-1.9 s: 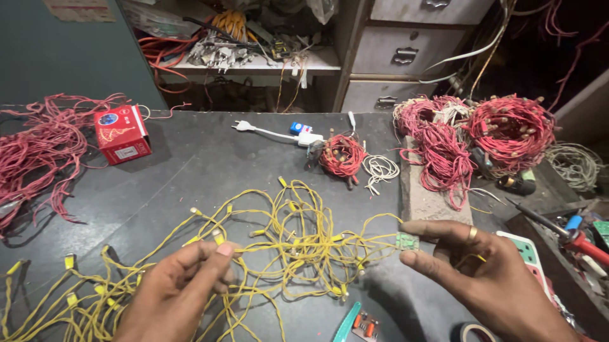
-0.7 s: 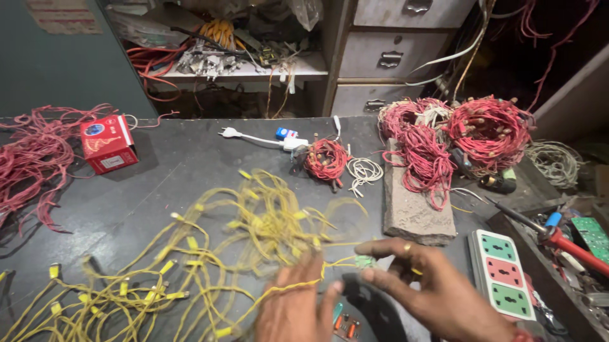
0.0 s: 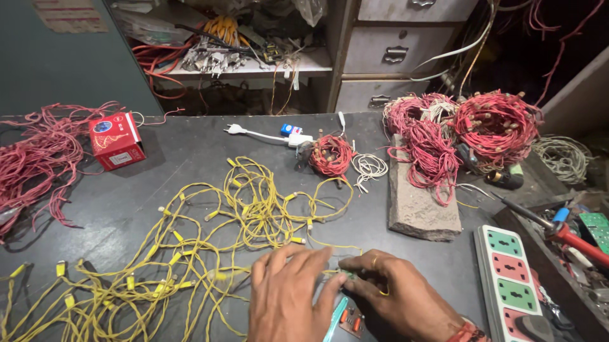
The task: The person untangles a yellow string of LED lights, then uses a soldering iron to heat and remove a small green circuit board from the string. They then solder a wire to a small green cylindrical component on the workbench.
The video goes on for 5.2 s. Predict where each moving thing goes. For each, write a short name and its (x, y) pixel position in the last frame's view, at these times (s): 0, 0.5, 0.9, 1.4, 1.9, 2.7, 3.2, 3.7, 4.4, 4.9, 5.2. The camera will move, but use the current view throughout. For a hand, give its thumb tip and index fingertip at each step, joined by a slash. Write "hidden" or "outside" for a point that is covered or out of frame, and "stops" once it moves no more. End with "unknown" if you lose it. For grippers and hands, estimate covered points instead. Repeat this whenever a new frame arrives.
yellow LED light string: (209, 249) (199, 249) (200, 248) (187, 250) (196, 249) (199, 248) (204, 245) (220, 223) (220, 223) (217, 239) (215, 239)
red-handled soldering iron: (561, 234) (561, 234) (561, 234) (561, 234) (561, 234) (561, 234) (561, 234) (561, 234) outside (579, 246) (550, 256)
left hand: (341, 276)/(326, 249) (329, 273)/(326, 265) (329, 276)/(326, 270) (329, 274)/(321, 269) (329, 277)/(325, 267) (342, 290)/(338, 273) (351, 286)/(345, 265) (347, 287)/(340, 268) (340, 292)/(335, 271) stops
right hand: (348, 285)/(342, 265) (361, 289)/(366, 260) outside/(344, 325) (354, 290)/(345, 268) (349, 287)/(348, 273) (359, 283)/(363, 263) (356, 282)/(359, 256) (593, 240)/(574, 241) outside outside/(588, 280) (582, 280)/(559, 275)

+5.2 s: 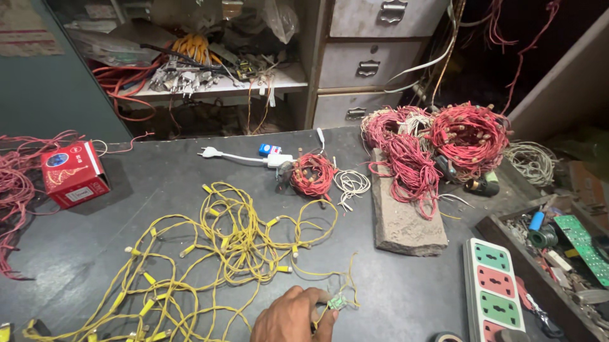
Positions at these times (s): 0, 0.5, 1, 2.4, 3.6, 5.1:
yellow LED light string: (190, 271) (192, 272) (193, 272) (186, 284) stops
red-handled soldering iron: (529, 260) (485, 281) (470, 284) (462, 276) (491, 310) (463, 279)
right hand: (560, 282)/(538, 277) (523, 289)/(506, 285) (500, 289)/(487, 291) (490, 280)/(476, 286) (504, 298)/(487, 297) (469, 276)/(473, 288)

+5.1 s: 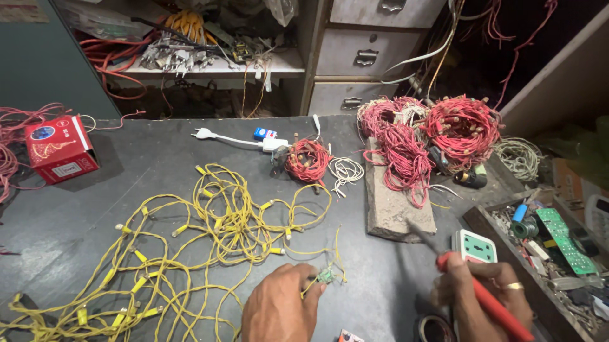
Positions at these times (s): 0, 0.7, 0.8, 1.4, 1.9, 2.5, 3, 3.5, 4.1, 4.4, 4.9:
small green circuit board with wire leads: (325, 276) (322, 278) (322, 278) (318, 283) (317, 282) (316, 281) (316, 280) (314, 282) stops
red-handled soldering iron: (449, 263) (407, 334) (405, 337) (395, 341) (382, 332) (376, 331) (375, 330) (374, 331) (370, 334) (370, 332) (383, 341)
left hand: (321, 287)/(315, 273) (315, 289)/(314, 270) (315, 288)/(312, 270) (314, 288)/(312, 272) (313, 288)/(308, 262) (313, 285)/(301, 272) (314, 283)/(300, 270) (312, 284)/(299, 272) (311, 288)/(297, 272) stops
right hand: (454, 262)/(458, 273) (411, 312)/(416, 320) (408, 314)/(414, 321) (397, 322)/(406, 332) (391, 324)/(406, 337) (378, 325)/(393, 334) (379, 321)/(397, 337) (376, 325)/(391, 336) stops

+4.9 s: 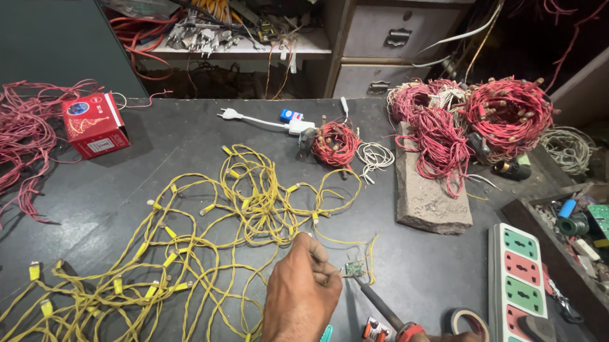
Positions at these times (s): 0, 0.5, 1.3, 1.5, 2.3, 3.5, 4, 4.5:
red-handled soldering iron: (407, 332) (402, 331) (398, 332) (400, 334) (401, 333) (392, 299) (390, 302) (396, 306)
left hand: (333, 274)/(321, 256) (332, 275)/(320, 257) (335, 277)/(322, 258) (336, 278)/(322, 259) (333, 273)/(320, 258) (337, 250)/(322, 239) stops
right hand: (403, 316)/(413, 330) (403, 315)/(413, 330) (405, 313)/(410, 327) (408, 321)/(412, 336) (412, 337)/outside (394, 294)/(409, 311) (390, 314)/(388, 305) (398, 312)/(403, 311)

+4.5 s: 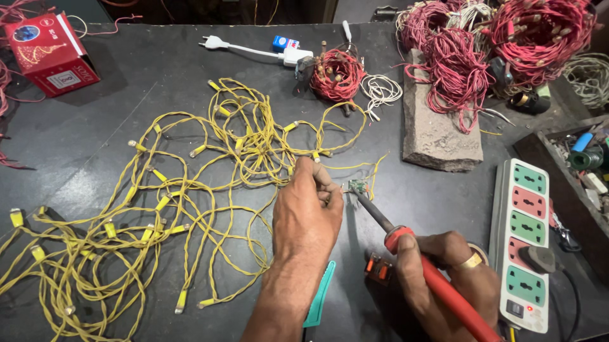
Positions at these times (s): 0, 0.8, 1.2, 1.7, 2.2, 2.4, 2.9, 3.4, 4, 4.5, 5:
red-handled soldering iron: (400, 239) (389, 240) (385, 240) (407, 238) (430, 216) (451, 204) (549, 191) outside (591, 172) (607, 167) (607, 167)
small circuit board with orange capacitor: (371, 266) (371, 266) (371, 266) (371, 266) (371, 266) (371, 266) (371, 266) (371, 266) (371, 266) (371, 266) (364, 250)
small circuit board with orange capacitor: (383, 273) (383, 273) (383, 273) (383, 273) (383, 273) (383, 273) (383, 273) (383, 273) (383, 273) (383, 273) (375, 257)
left hand: (340, 189)/(324, 182) (341, 189)/(324, 183) (341, 192)/(324, 184) (333, 189)/(317, 179) (327, 196)/(309, 183) (324, 201)/(308, 187) (326, 207)/(309, 190) (327, 205)/(308, 194) (326, 210)/(309, 196) (324, 204)/(310, 191) (323, 205)/(309, 188)
right hand: (401, 245)/(406, 244) (391, 242)/(400, 256) (384, 244)/(389, 249) (415, 239)/(419, 251) (444, 221)/(460, 215) (460, 215)/(476, 207) outside/(568, 202) outside outside/(586, 179) (397, 293)/(395, 267) (371, 281)/(378, 248)

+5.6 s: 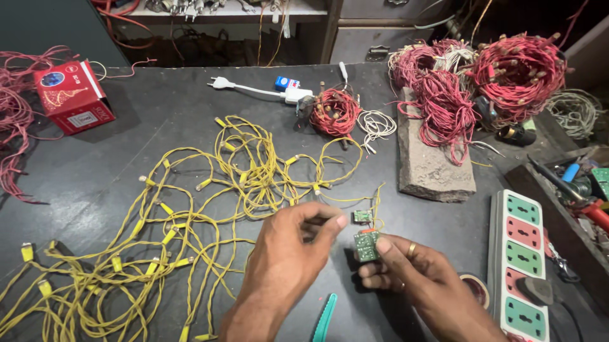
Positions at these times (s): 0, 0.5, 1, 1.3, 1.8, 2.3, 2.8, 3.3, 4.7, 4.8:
small circuit board with orange capacitor: (366, 241) (364, 234) (360, 235) (362, 234) (359, 230) (359, 227) (353, 224) (364, 246) (351, 258) (352, 258)
small circuit board with orange capacitor: (368, 254) (371, 245) (372, 239) (374, 240) (374, 231) (375, 228) (387, 220) (384, 148) stops
left hand: (341, 221)/(340, 218) (355, 234)/(357, 228) (355, 228)/(356, 223) (360, 237)/(361, 224) (363, 238)/(356, 225) (366, 231)/(359, 221) (358, 230)/(351, 216) (364, 248)/(364, 232) (328, 245)/(313, 225) (328, 247)/(313, 225)
right hand: (386, 248)/(368, 248) (394, 237)/(371, 235) (380, 253)/(372, 229) (386, 249)/(373, 229) (382, 246)/(376, 231) (380, 244)/(379, 229) (400, 230)/(400, 208) (404, 219)/(395, 202) (363, 257)/(362, 248) (362, 257)/(361, 248)

